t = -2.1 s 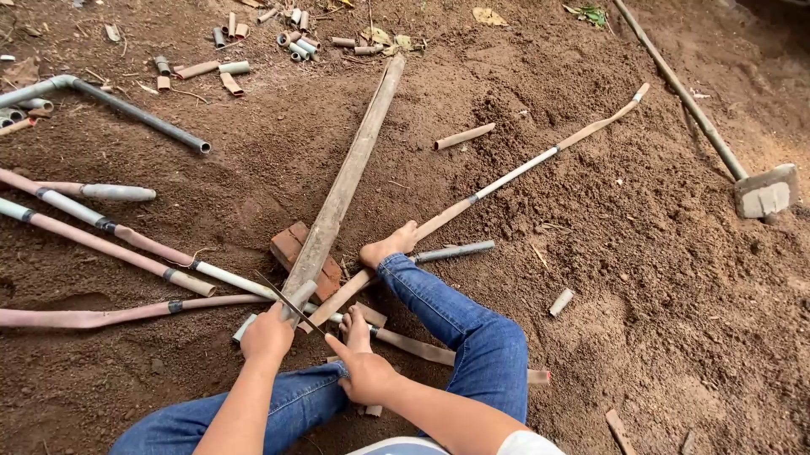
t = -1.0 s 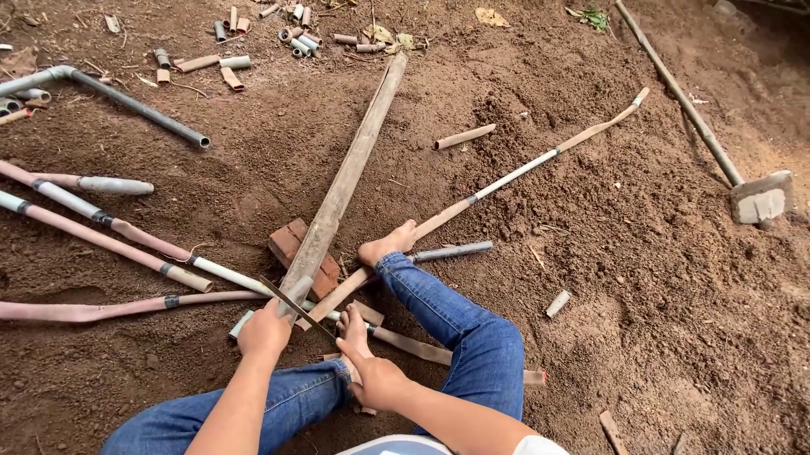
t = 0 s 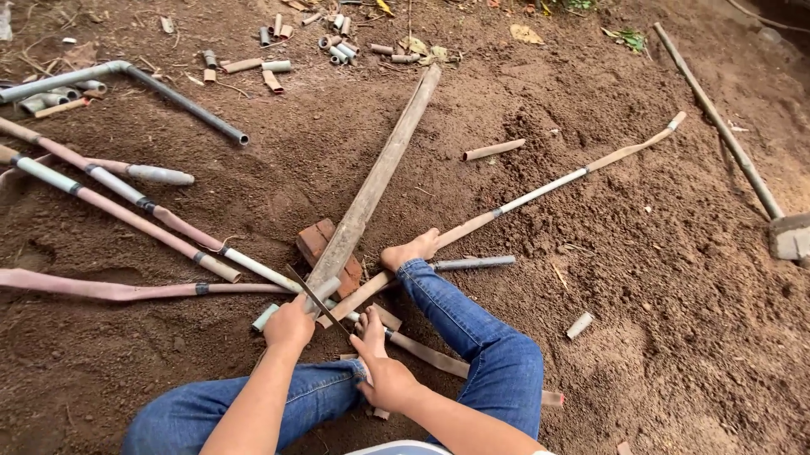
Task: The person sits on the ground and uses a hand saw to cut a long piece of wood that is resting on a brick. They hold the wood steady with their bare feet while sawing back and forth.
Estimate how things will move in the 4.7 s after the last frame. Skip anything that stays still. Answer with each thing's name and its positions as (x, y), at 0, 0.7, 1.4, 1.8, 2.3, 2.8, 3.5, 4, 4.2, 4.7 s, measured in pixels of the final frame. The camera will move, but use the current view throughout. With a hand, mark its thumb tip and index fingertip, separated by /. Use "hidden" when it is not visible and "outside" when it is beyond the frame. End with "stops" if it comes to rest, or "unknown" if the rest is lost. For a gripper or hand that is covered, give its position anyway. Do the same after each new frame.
right hand: (367, 389)/(352, 338) (380, 399)/(364, 346) (383, 401)/(369, 348) (372, 397)/(356, 345) (362, 385)/(348, 335) (365, 384)/(354, 334) (362, 386)/(350, 334) (364, 383)/(352, 333) (368, 392)/(349, 338) (367, 394)/(350, 341)

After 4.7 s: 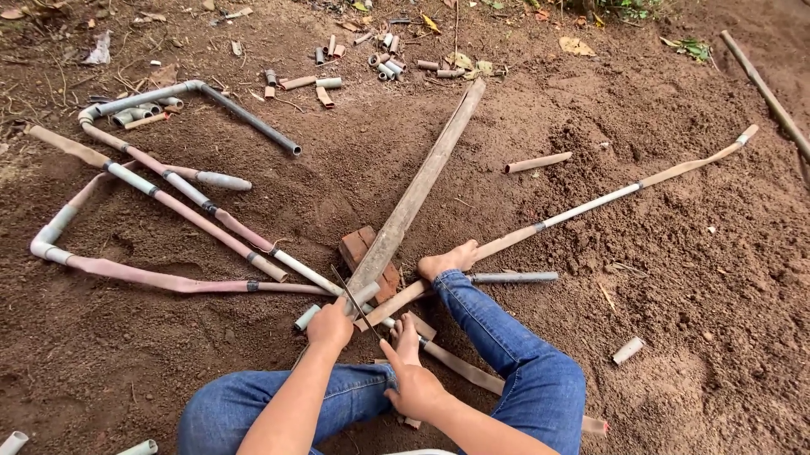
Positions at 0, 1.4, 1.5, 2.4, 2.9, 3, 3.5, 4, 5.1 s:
hand saw with narrow dark blade: (363, 315) (368, 317) (364, 315) (363, 332) (375, 319) (379, 320) (405, 330) (417, 327) (402, 330)
short grey PVC pipe piece: (358, 300) (357, 298) (358, 299) (350, 308) (366, 309) (367, 310) (359, 304) (348, 304) (341, 298)
left hand: (350, 316)/(344, 310) (350, 314)/(343, 306) (350, 318)/(343, 307) (333, 320)/(332, 318) (355, 331)/(359, 327) (352, 328)/(356, 319) (356, 332)/(347, 325) (361, 323)/(345, 316) (341, 298)/(334, 296)
right hand: (394, 392)/(381, 338) (404, 397)/(393, 345) (397, 393)/(387, 341) (391, 414)/(386, 360) (401, 396)/(401, 342) (407, 398)/(408, 345) (427, 398)/(424, 355) (431, 396)/(439, 350) (415, 392)/(423, 354)

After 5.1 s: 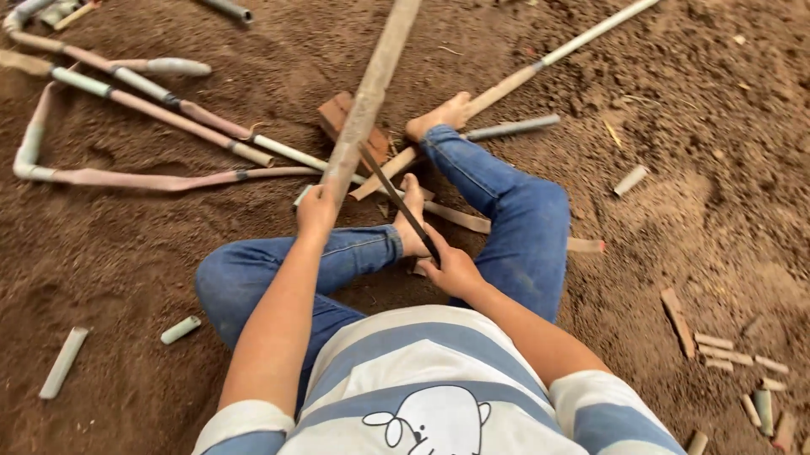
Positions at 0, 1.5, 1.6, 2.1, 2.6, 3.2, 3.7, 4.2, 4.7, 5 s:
hand saw with narrow dark blade: (400, 205) (387, 195) (387, 194) (352, 196) (347, 188) (341, 184) (350, 191) (347, 194) (347, 195) (340, 184)
short grey PVC pipe piece: (330, 185) (325, 161) (320, 160) (316, 169) (332, 179) (341, 176) stops
left hand: (329, 183)/(325, 184) (315, 174)/(323, 184) (312, 172)/(320, 182) (319, 179)/(319, 187) (326, 195)/(313, 182) (331, 197)/(325, 183) (331, 195)/(332, 192) (329, 190)/(331, 190) (331, 191)/(333, 191) (329, 197)/(329, 196)
right hand: (423, 261)/(426, 224) (424, 265)/(424, 225) (423, 265)/(422, 224) (404, 265)/(395, 231) (401, 240)/(387, 209) (396, 237)/(381, 207) (398, 252)/(384, 211) (396, 257)/(380, 215) (392, 260)/(381, 217) (377, 241)/(368, 198)

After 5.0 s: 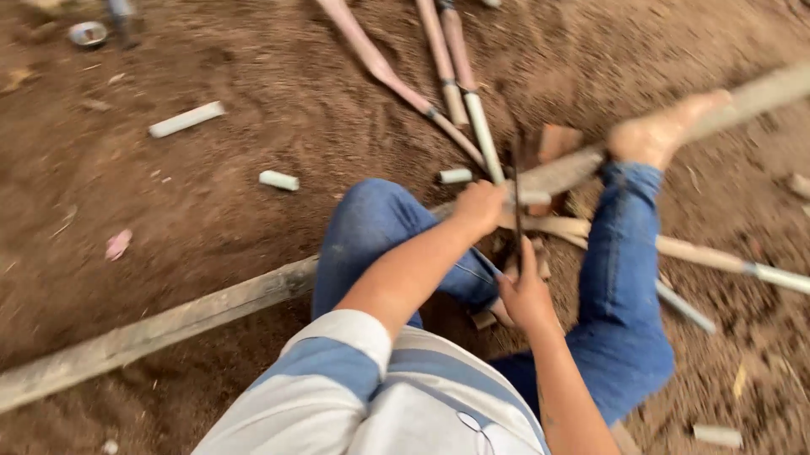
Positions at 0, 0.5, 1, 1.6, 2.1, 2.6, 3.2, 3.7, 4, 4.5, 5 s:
hand saw with narrow dark blade: (518, 209) (511, 221) (511, 234) (509, 230) (511, 233) (510, 229) (511, 234) (519, 225) (521, 230) (520, 235) (528, 243)
short grey PVC pipe piece: (523, 198) (512, 208) (509, 207) (509, 204) stops
right hand: (500, 279)/(526, 240) (494, 298)/(519, 260) (491, 319)/(520, 274) (493, 315)/(519, 270) (492, 324)/(518, 278) (491, 316)/(519, 272) (489, 322)/(517, 276) (492, 299)/(524, 256) (496, 301)/(528, 260) (495, 314)/(525, 272) (500, 322)/(537, 278)

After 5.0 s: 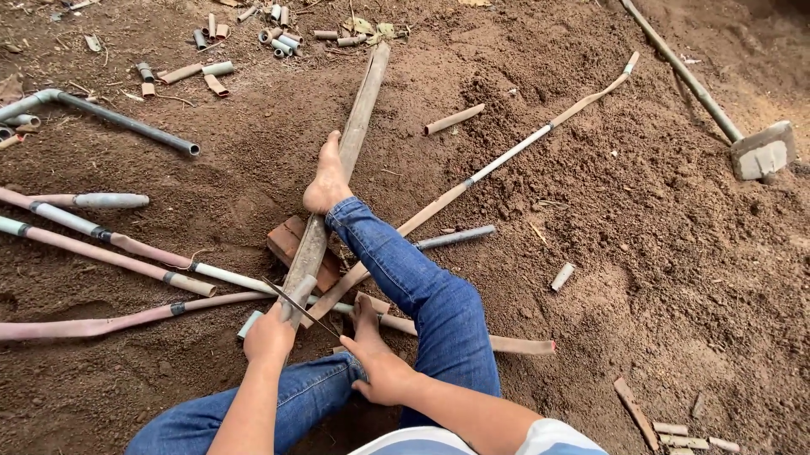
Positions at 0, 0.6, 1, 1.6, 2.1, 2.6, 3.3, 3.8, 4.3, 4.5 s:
hand saw with narrow dark blade: (311, 317) (312, 320) (306, 315) (305, 310) (338, 297) (321, 299) (307, 323) (291, 315) (296, 324) (302, 330)
short grey PVC pipe piece: (299, 296) (299, 298) (301, 299) (295, 294) (289, 291) (283, 296) (281, 305) (288, 309) stops
left hand: (295, 311)/(285, 315) (295, 316)/(285, 315) (293, 319)/(287, 319) (286, 316)/(275, 301) (288, 304)/(274, 297) (286, 304)/(272, 301) (286, 314)/(278, 301) (285, 317)/(280, 313) (280, 325)/(277, 318) (286, 329)/(283, 323)
right hand: (355, 384)/(338, 332) (356, 387)/(339, 335) (347, 379)/(333, 334) (340, 374)/(330, 322) (363, 357)/(366, 318) (360, 358)/(356, 322) (361, 368)/(336, 334) (350, 357)/(324, 333) (351, 368)/(326, 339) (356, 375)/(330, 345)

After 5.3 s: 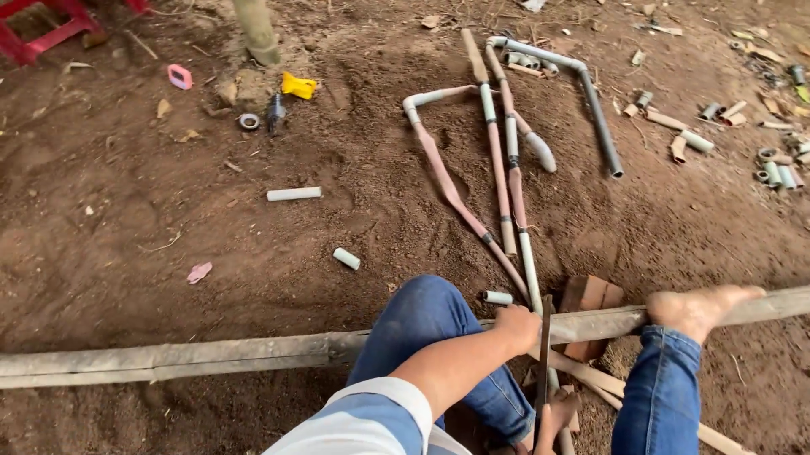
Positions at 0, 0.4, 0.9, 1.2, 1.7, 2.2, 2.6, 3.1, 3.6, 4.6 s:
hand saw with narrow dark blade: (543, 360) (541, 362) (542, 366) (540, 362) (545, 360) (546, 363) (554, 356) (546, 354) (564, 351) (560, 357)
right hand: (746, 292)/(743, 302) (670, 291)/(753, 289) (687, 308)/(768, 297) (692, 311)/(779, 295) (755, 290)/(755, 298) (695, 317)/(794, 296) (771, 289)/(781, 303) (766, 286)/(751, 297) (762, 289)/(755, 298) outside/(750, 311)

